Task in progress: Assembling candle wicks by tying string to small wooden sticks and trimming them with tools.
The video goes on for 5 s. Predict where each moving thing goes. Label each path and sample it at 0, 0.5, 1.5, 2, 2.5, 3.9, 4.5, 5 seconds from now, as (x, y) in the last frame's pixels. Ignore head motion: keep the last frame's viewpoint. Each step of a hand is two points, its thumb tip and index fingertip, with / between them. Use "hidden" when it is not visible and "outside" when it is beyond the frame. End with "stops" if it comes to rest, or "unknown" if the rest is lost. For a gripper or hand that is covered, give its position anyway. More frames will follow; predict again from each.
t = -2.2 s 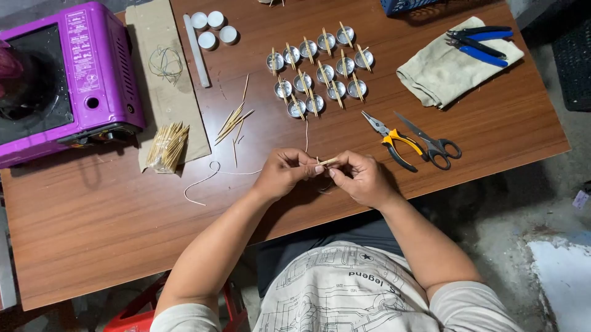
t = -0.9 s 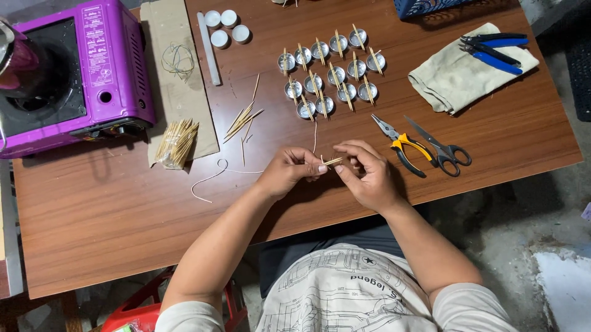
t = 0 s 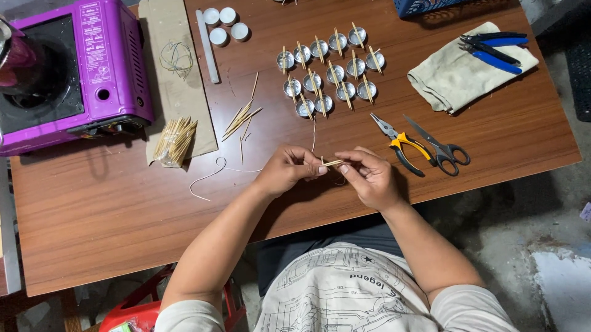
pair of wooden sticks with wick: (331, 163) (332, 167) (330, 169) (333, 169) (332, 169) (331, 178) (333, 176) (330, 172)
thin tying wire: (340, 181) (331, 190) (316, 192) (324, 191) (335, 187) hidden (336, 194) hidden
left hand: (327, 170)/(324, 166) (327, 173)/(325, 169) (328, 175)/(325, 171) (328, 176)/(324, 172) (328, 176)/(324, 172) (326, 186)/(325, 178) (328, 182)/(326, 177) (327, 177)/(324, 173)
right hand: (341, 167)/(337, 158) (339, 174)/(335, 161) (339, 177)/(329, 169) (333, 177)/(328, 167) (333, 170)/(328, 165) (333, 179)/(334, 176) (338, 179)/(331, 175) (334, 176)/(328, 176)

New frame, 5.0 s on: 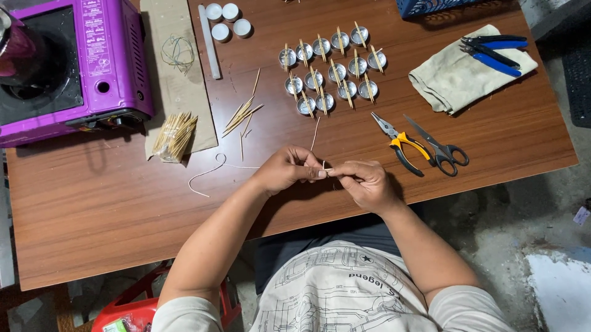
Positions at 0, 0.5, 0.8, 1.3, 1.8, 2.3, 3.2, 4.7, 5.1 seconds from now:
right hand: (334, 174)/(328, 174) (333, 175)/(327, 176) (336, 177)/(336, 174) (330, 176)/(327, 173) (335, 174)/(342, 174) (339, 172)/(350, 178) (331, 172)/(326, 165) (339, 175)/(338, 177) (337, 179)/(334, 184)

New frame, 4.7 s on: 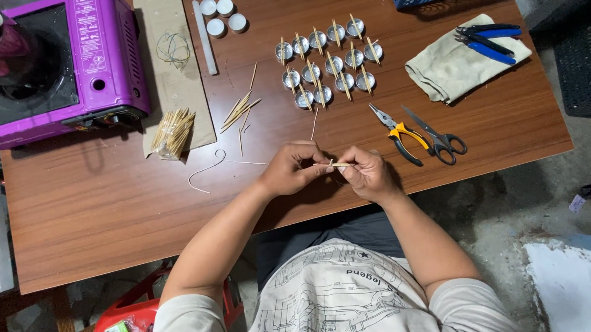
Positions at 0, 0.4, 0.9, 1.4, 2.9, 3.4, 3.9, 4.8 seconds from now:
pair of wooden sticks with wick: (336, 165) (332, 170) (335, 175) (333, 181) (341, 159) (340, 154) (340, 164) (333, 167)
thin tying wire: hidden (333, 183) (339, 191) (340, 193) hidden hidden (349, 188) (335, 185)
left hand: (335, 171)/(330, 168) (331, 176)/(328, 172) (331, 175)/(332, 167) (330, 178)/(333, 170) (334, 175)/(341, 164) (329, 169)/(326, 159) (333, 165)/(330, 168) (331, 161)/(335, 153)
right hand: (340, 166)/(339, 168) (339, 170)/(336, 175) (336, 177)/(336, 183) (334, 187)/(339, 191) (344, 155)/(343, 159) (346, 157)/(344, 161) (345, 169)/(346, 174) (336, 172)/(333, 176)

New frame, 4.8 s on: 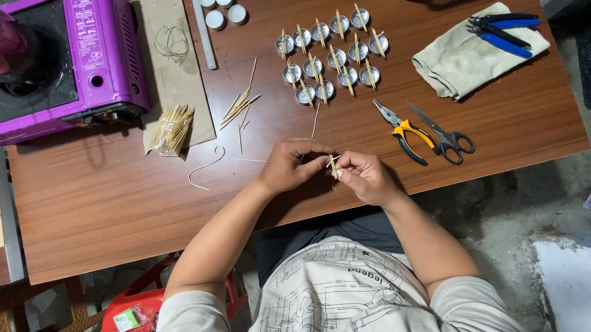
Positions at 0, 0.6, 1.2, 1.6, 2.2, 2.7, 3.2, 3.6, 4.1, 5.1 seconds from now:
pair of wooden sticks with wick: (333, 166) (332, 172) (339, 157) (337, 158) (328, 148) (328, 146) (328, 145) stops
black-handled scissors: (444, 135) (444, 135) (444, 135) (444, 135) (444, 135) (444, 135) (446, 139) (460, 137) (353, 205) (346, 189)
thin tying wire: (335, 184) hidden hidden (338, 172) (332, 164) (338, 160) (339, 161) (339, 162) (337, 149) (341, 147)
left hand: (331, 160)/(335, 152) (332, 167)/(334, 159) (333, 182)/(337, 175) (331, 167)/(332, 152) (325, 156)/(327, 150) (324, 156)/(325, 154) (323, 156)/(325, 153) (323, 156)/(325, 155) (328, 152)/(327, 144) (328, 152)/(327, 144)
right hand: (336, 171)/(334, 175) (329, 175)/(329, 180) (345, 155)/(341, 160) (348, 156)/(345, 161) (345, 158)/(347, 139) (443, 135)/(442, 120) (461, 153)/(451, 128) (470, 154)/(466, 132) (354, 233)/(336, 209) (344, 208)/(333, 195)

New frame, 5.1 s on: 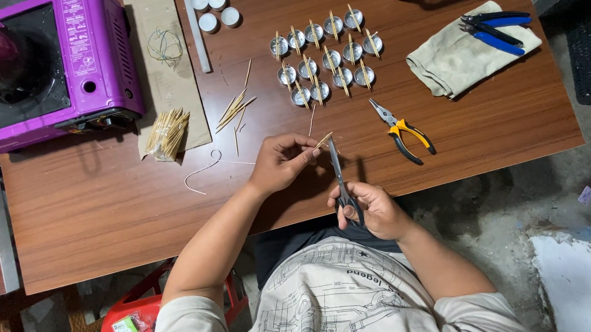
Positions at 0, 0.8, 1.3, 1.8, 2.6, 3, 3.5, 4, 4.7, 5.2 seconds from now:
black-handled scissors: (343, 189) (343, 189) (344, 188) (345, 185) (345, 183) (345, 184) (347, 180) (389, 162) (451, 134) (442, 132)
left hand: (323, 153)/(322, 144) (325, 153)/(324, 145) (325, 154)/(324, 146) (324, 153)/(323, 145) (322, 151)/(323, 144) (323, 151)/(324, 147) (324, 152)/(325, 147) (320, 149)/(320, 142) stops
right hand: (341, 208)/(330, 196) (340, 207)/(330, 193) (340, 207)/(331, 192) (340, 203)/(334, 194) (338, 200)/(333, 190) (339, 201)/(334, 192) (337, 197)/(336, 189) (374, 180)/(402, 159) (441, 147)/(455, 138) (456, 147)/(446, 142)

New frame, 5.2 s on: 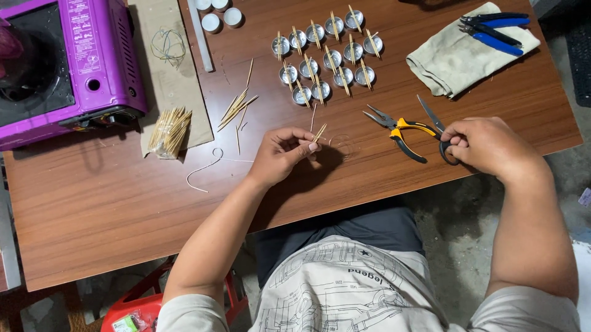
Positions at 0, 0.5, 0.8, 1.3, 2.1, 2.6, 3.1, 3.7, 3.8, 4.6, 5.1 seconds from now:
pair of wooden sticks with wick: (319, 135) (318, 137) (322, 146) (323, 158) (323, 171) (326, 173) (325, 173) (325, 171) (325, 168) (322, 152) (316, 164)
yellow and black needle-nose pliers: (398, 127) (402, 130) (410, 130) (363, 186) (358, 194) (358, 194) (357, 192) (357, 188) (358, 187) (343, 177) (335, 180)
left hand: (317, 147)/(318, 144) (320, 149)/(318, 140) (321, 155)/(320, 150) (320, 161)/(320, 158) (320, 179)/(322, 173) (322, 180)/(325, 174) (322, 181)/(325, 175) (323, 179)/(325, 172) (323, 179)/(325, 171) (324, 161)/(322, 155) (320, 170)/(327, 160)
right hand: (456, 147)/(445, 141) (402, 144)/(405, 130) (417, 139)/(417, 127) (362, 195)/(363, 184) (362, 201)/(362, 192) (355, 205)/(359, 193) (357, 202)/(360, 190) (358, 199)/(359, 184) (360, 195)/(356, 181) (327, 189)/(335, 194) (321, 189)/(327, 184)

